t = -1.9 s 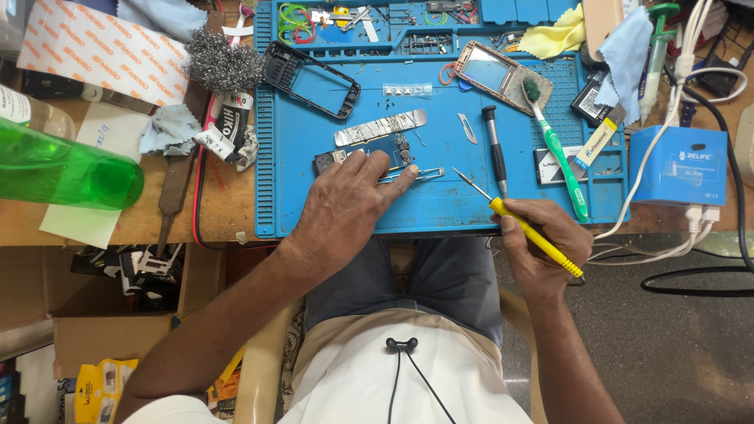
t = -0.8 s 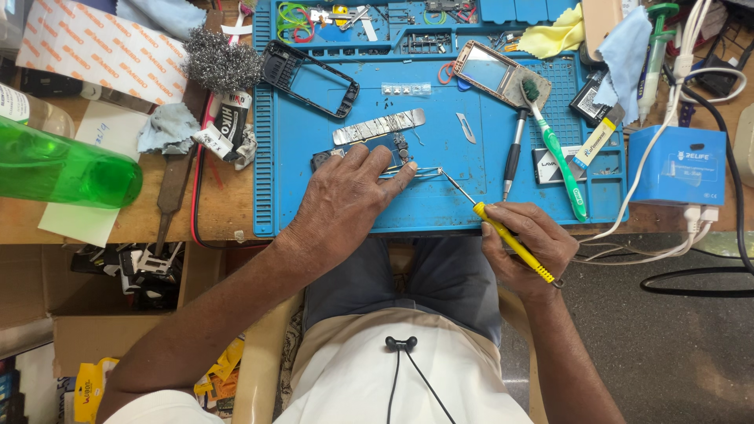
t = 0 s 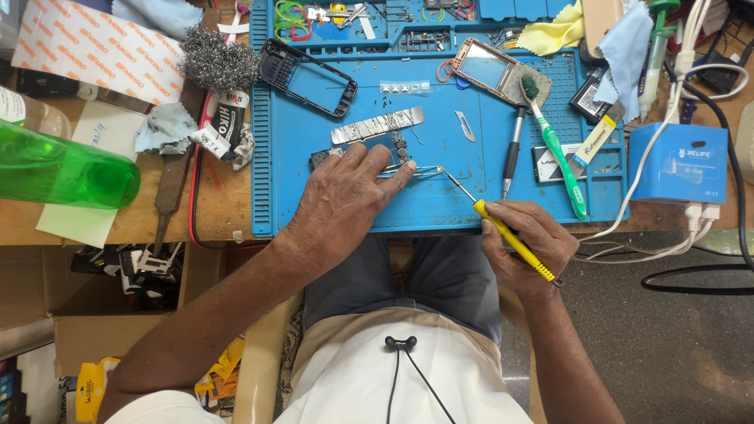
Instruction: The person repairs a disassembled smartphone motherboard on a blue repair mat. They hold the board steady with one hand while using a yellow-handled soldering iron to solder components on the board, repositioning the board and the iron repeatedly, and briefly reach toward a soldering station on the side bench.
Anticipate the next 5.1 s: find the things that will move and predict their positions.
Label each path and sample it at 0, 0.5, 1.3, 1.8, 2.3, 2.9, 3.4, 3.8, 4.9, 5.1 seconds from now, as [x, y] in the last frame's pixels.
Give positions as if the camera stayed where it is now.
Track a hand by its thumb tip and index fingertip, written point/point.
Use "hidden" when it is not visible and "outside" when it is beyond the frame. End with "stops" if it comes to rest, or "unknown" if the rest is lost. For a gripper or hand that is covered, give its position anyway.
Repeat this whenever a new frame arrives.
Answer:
blue phone motherboard: [360, 153] [359, 151] [364, 150] [365, 154] [367, 151] [374, 147] [375, 146] [379, 144] [374, 146] [374, 151]

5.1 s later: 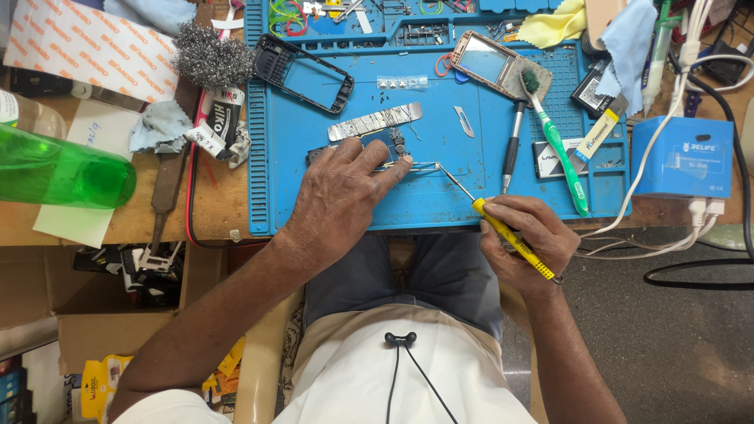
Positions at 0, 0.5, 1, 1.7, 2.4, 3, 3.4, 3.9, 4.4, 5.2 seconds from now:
yellow-handled screwdriver: [497, 224] [515, 218] [507, 217] [502, 213] [516, 214] [558, 232] [555, 231] [556, 234] [548, 226] [517, 245]
blue phone motherboard: [357, 151] [369, 142] [380, 124] [382, 121] [384, 122] [462, 190] [462, 190] [462, 190] [416, 186] [412, 205]
metal tweezers: [386, 170] [390, 167] [393, 161] [394, 160] [394, 161] [421, 132] [410, 128] [401, 104] [391, 86] [391, 86]
left hand: [377, 188]/[403, 159] [381, 185]/[409, 158] [385, 183]/[411, 153] [385, 181]/[412, 152] [383, 179]/[413, 151] [405, 143]/[445, 126] [388, 139]/[421, 119] [393, 103]/[417, 99] [386, 183]/[387, 148] [386, 204]/[414, 181]
right hand: [485, 220]/[491, 204] [503, 215]/[511, 201] [495, 214]/[500, 197] [489, 211]/[497, 195] [504, 210]/[511, 196] [546, 228]/[557, 217] [546, 226]/[555, 215] [545, 230]/[555, 218] [538, 220]/[547, 206] [504, 239]/[508, 226]

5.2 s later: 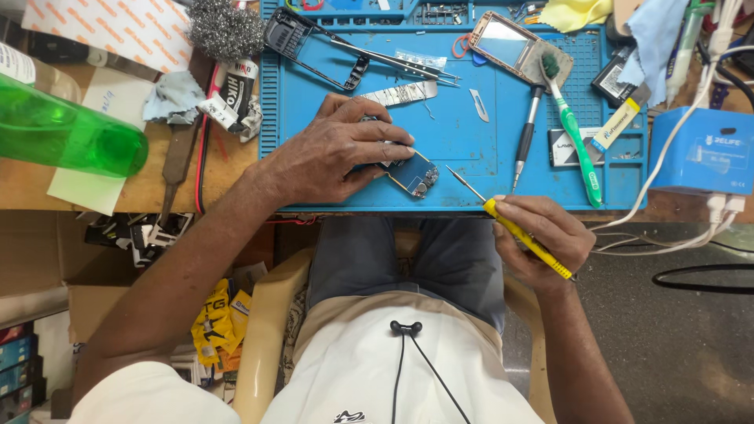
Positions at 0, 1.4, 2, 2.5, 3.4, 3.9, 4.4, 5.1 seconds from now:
blue phone motherboard: [392, 157] [396, 142] [395, 145] stops
right hand: [498, 218]/[502, 204] [492, 223]/[493, 215] stops

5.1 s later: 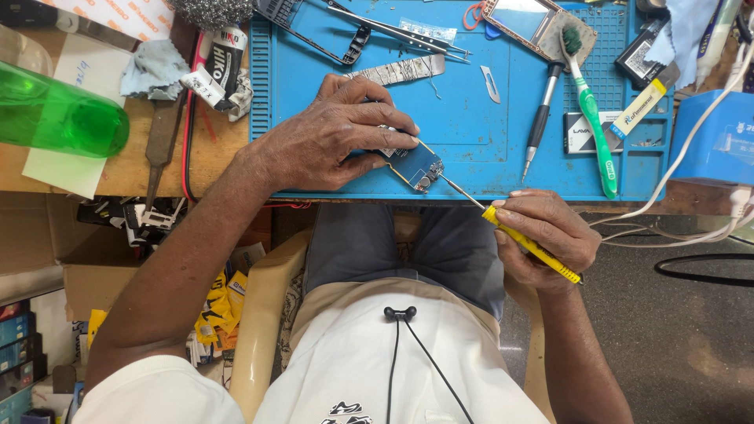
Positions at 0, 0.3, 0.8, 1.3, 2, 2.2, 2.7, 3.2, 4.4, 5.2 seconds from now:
yellow-handled screwdriver: [510, 228] [510, 230] [508, 229] [503, 227] outside outside outside outside hidden outside
yellow corded soldering iron: hidden hidden hidden hidden outside outside outside outside [710, 200] [639, 161]
blue phone motherboard: [395, 151] [395, 152] [395, 151] [395, 149] [376, 143] [372, 149] hidden hidden [391, 139] [391, 139]
left hand: [382, 172]/[413, 147] [384, 172]/[415, 147] [382, 172]/[415, 147] [382, 170]/[415, 145] [374, 164]/[408, 136] [363, 171]/[398, 145] unknown
right hand: [499, 221]/[502, 213] [500, 223]/[502, 213] [498, 222]/[499, 215] [493, 224]/[492, 225] outside outside outside outside [722, 248]/[741, 253] [682, 188]/[681, 171]

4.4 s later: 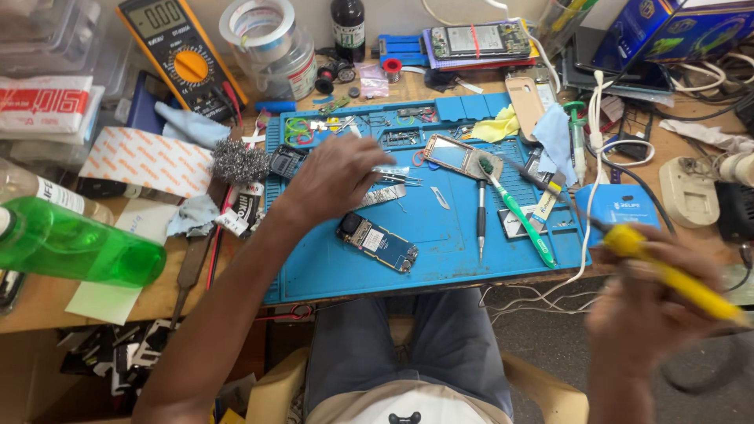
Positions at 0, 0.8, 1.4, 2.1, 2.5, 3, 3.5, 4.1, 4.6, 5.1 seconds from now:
yellow corded soldering iron: [627, 241] [569, 224] [622, 236] [512, 226] [505, 222] [512, 221] [489, 230] [484, 233] [480, 239] [481, 239]
left hand: [374, 176]/[386, 165] [366, 138]/[369, 121] [372, 149]/[372, 136] [360, 186]/[363, 170] stops
right hand: [632, 261]/[645, 262] [592, 227]/[588, 217] [610, 233]/[638, 231] [493, 220]/[511, 212] [475, 224]/[488, 201] [488, 215]/[499, 207] [460, 227]/[467, 207] [454, 231]/[460, 211] [450, 237]/[452, 218] [450, 238]/[452, 218]

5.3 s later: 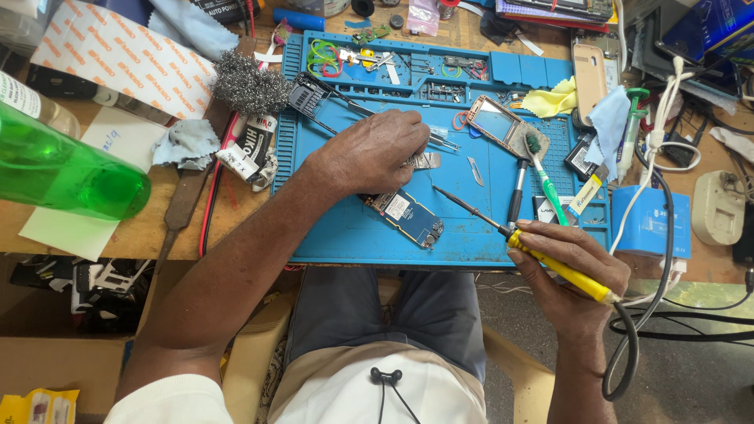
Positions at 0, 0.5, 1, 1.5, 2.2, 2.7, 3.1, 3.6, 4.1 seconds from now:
yellow corded soldering iron: [522, 241] [522, 241] [521, 240] [600, 296] [590, 339] [576, 326] [572, 323] [572, 325] [578, 320]
blue phone motherboard: [401, 211] [401, 211] [401, 211] [406, 224] [422, 243] stops
left hand: [402, 165]/[408, 152] [402, 166]/[410, 153] [401, 165]/[409, 150] [410, 258]/[435, 220] [427, 281]/[460, 256] [427, 277]/[457, 253] [426, 273]/[452, 250] stops
right hand: [512, 253]/[527, 234] [513, 250]/[527, 233] [514, 251]/[529, 232] [609, 297]/[614, 284] [593, 335]/[601, 323] [577, 321]/[585, 310] [576, 317]/[584, 307] [576, 323]/[585, 310] [579, 314]/[587, 306]

